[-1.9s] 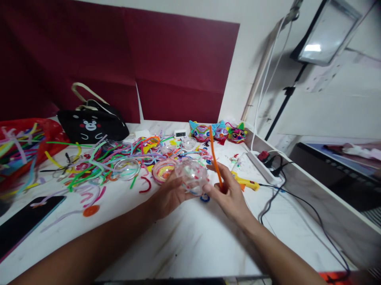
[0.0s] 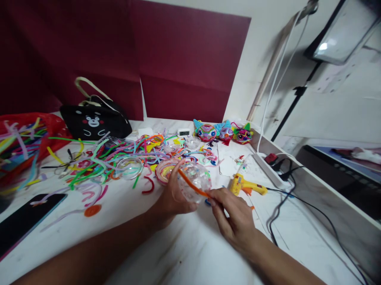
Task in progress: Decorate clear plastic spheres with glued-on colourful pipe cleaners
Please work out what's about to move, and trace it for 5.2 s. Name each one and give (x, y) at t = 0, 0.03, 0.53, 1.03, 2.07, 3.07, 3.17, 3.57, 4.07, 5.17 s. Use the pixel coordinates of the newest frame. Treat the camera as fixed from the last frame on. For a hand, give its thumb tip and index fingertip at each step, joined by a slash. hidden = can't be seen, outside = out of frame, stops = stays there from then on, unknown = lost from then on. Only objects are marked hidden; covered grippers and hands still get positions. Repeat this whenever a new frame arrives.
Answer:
clear plastic sphere: (193, 183) (193, 183) (193, 183) (193, 182) (193, 183) (187, 174) stops
orange pipe cleaner: (205, 195) (205, 195) (204, 195) (196, 193) (192, 191) (204, 194) (207, 204) (210, 208) (213, 210) (213, 224)
yellow hot glue gun: (246, 185) (246, 185) (246, 185) (246, 185) (246, 185) (246, 185) (246, 185) (241, 185) (241, 182) (242, 155)
left hand: (197, 207)/(189, 164) (196, 207)/(190, 165) (195, 198)/(191, 164) (192, 194)/(185, 161) (185, 181)/(191, 165) (174, 168)/(187, 163) (175, 167)/(187, 162) (175, 167)/(187, 163) (178, 169)/(182, 167) (185, 183)/(180, 157)
right hand: (214, 202)/(206, 196) (214, 203)/(205, 196) (214, 206)/(203, 194) (210, 208)/(198, 197) (208, 211)/(195, 198) (218, 204)/(208, 197) (222, 204)/(215, 197) (253, 187)/(247, 185) (252, 188)/(247, 184) (252, 170)/(252, 161)

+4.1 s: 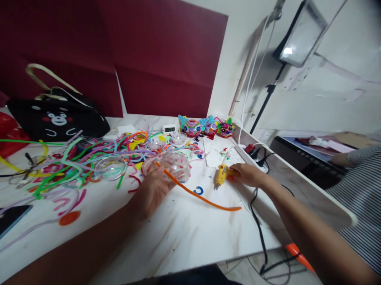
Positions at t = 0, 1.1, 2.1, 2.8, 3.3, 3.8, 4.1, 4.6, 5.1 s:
clear plastic sphere: (174, 168) (175, 170) (176, 171) (179, 174) stops
orange pipe cleaner: (201, 198) (201, 210) (201, 207) stops
yellow hot glue gun: (225, 173) (224, 146) (223, 173) (225, 178) (224, 183) (227, 185) (228, 188) stops
left hand: (165, 164)/(169, 162) (173, 176)/(166, 152) (183, 186)/(170, 155) (185, 189)/(171, 156) (186, 189)/(172, 156) unknown
right hand: (235, 176)/(231, 174) (233, 159)/(233, 151) (219, 186)/(222, 179) (221, 192)/(217, 186) (222, 195)/(216, 184) (225, 198)/(220, 184) (228, 200)/(220, 185) (228, 203)/(221, 185) (227, 203)/(221, 185)

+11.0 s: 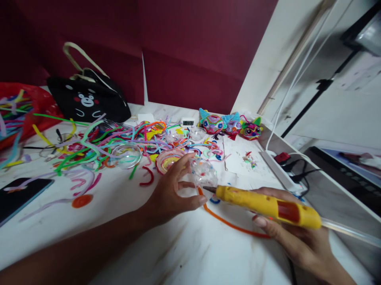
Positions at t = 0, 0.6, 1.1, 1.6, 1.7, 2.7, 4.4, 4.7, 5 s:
orange pipe cleaner: (224, 222) (225, 226) (225, 222) (204, 200) (203, 199) (202, 195) (209, 215) stops
yellow hot glue gun: (271, 207) (272, 171) (243, 186) (254, 203) stops
right hand: (258, 220)/(254, 200) (267, 186)/(265, 190) (244, 191)/(249, 187) (205, 194)/(216, 173) (202, 193)/(216, 171) (201, 193)/(216, 168) (203, 190)/(217, 166) stops

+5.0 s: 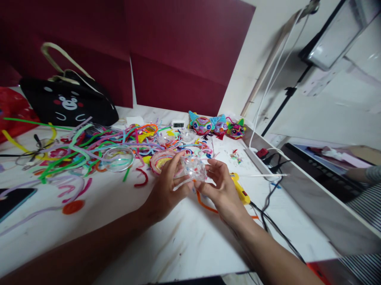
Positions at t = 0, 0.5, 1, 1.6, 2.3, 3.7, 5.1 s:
orange pipe cleaner: (204, 204) (203, 205) (202, 205) (202, 205) (192, 186) (192, 181) (192, 182)
right hand: (195, 183)/(208, 163) (193, 184)/(207, 163) (194, 185)/(208, 162) (195, 186)/(208, 161) (191, 189)/(207, 161) (196, 186)/(199, 190) (193, 187)/(205, 162)

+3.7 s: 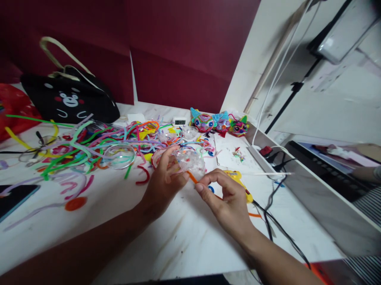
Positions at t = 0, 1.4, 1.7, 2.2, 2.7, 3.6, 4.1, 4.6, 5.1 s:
right hand: (198, 185)/(201, 189) (194, 186)/(207, 159) (194, 187)/(208, 159) (193, 188)/(208, 160) (195, 188)/(210, 158) (193, 188)/(211, 158) (193, 188)/(211, 157) (192, 188)/(209, 157) (190, 185)/(202, 156)

